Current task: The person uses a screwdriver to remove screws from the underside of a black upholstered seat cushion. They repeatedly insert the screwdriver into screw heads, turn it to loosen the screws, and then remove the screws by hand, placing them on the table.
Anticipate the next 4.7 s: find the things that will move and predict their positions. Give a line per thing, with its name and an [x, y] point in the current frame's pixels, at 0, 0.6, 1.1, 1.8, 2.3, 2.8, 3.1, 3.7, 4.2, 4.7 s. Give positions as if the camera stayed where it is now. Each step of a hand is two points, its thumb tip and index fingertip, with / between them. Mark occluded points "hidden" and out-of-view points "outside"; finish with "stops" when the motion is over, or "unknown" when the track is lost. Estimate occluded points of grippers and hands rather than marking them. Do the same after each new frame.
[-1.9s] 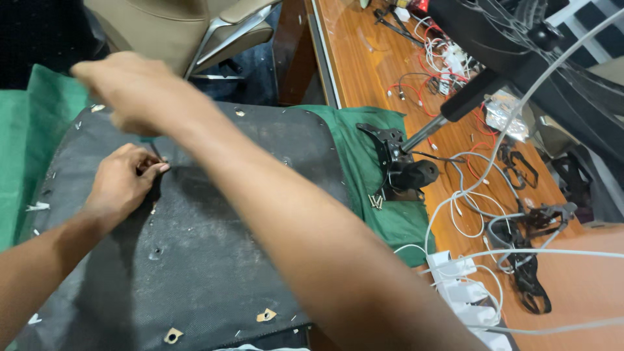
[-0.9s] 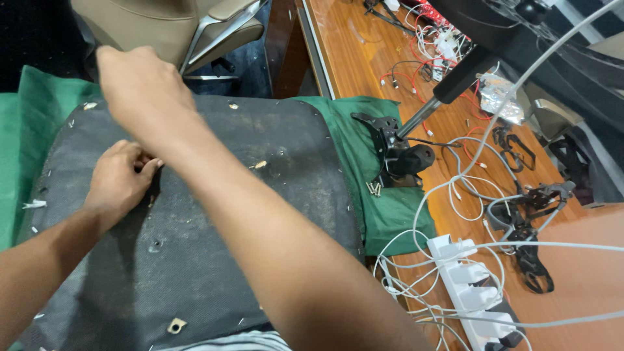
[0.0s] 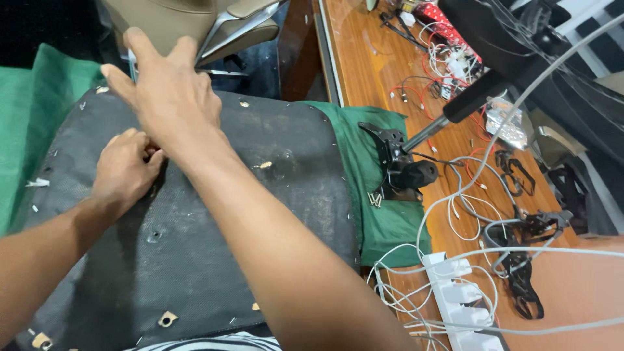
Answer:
blue and white handled screwdriver: [135, 74] [127, 76] [168, 114] [165, 118] [150, 74] [134, 70] [147, 73] [237, 222] stops
small silver screw: [176, 149] [179, 150] [183, 150] [180, 150] [174, 151] [167, 153] [162, 153] [170, 147] [174, 143] [177, 147]
left hand: [167, 152]/[161, 146] [168, 152]/[154, 149] [170, 160]/[163, 150] [167, 167]/[163, 149] [173, 163]/[167, 143] [173, 170]/[164, 151] [170, 170]/[167, 152] [180, 149]/[174, 145] [180, 150]/[173, 145] [183, 151]/[170, 150]
right hand: [123, 78]/[139, 46] [120, 87]/[109, 42] [144, 80]/[137, 46] [142, 87]/[135, 51] [137, 87]/[132, 46] [127, 74]/[121, 38] [136, 74]/[133, 39] [227, 159]/[228, 151] [233, 168]/[233, 162] [235, 169]/[233, 162]

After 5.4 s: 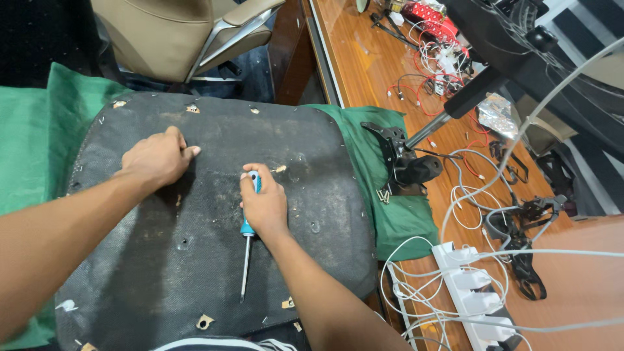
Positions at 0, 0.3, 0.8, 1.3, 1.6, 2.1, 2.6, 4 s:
left hand: [195, 149]/[178, 145] [181, 153]/[182, 146] [196, 159]/[183, 156] [197, 158]/[184, 155] [197, 158]/[184, 156] [194, 160]/[185, 151] [196, 160]/[187, 154] [169, 171]/[176, 154]
right hand: [243, 175]/[244, 169] [246, 174]/[246, 169] [246, 173]/[246, 168] [247, 174]/[246, 167] [246, 174]/[245, 168] [247, 173]/[247, 168] [248, 174]/[247, 168] [174, 185]/[199, 131]

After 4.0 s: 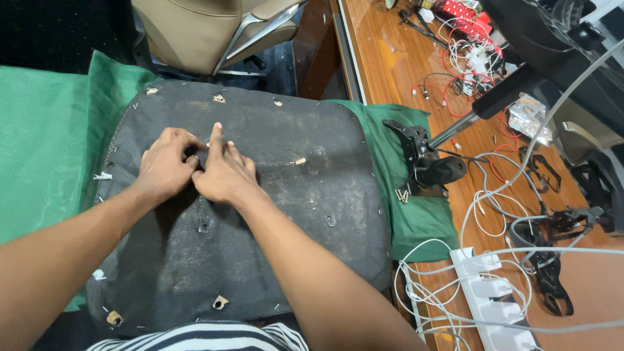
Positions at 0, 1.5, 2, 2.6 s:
left hand: [193, 160]/[201, 144] [195, 165]/[203, 145] [200, 165]/[203, 144] [210, 158]/[203, 144]
right hand: [198, 174]/[224, 122] [210, 198]/[219, 133] [214, 192]/[221, 131] [218, 192]/[227, 130]

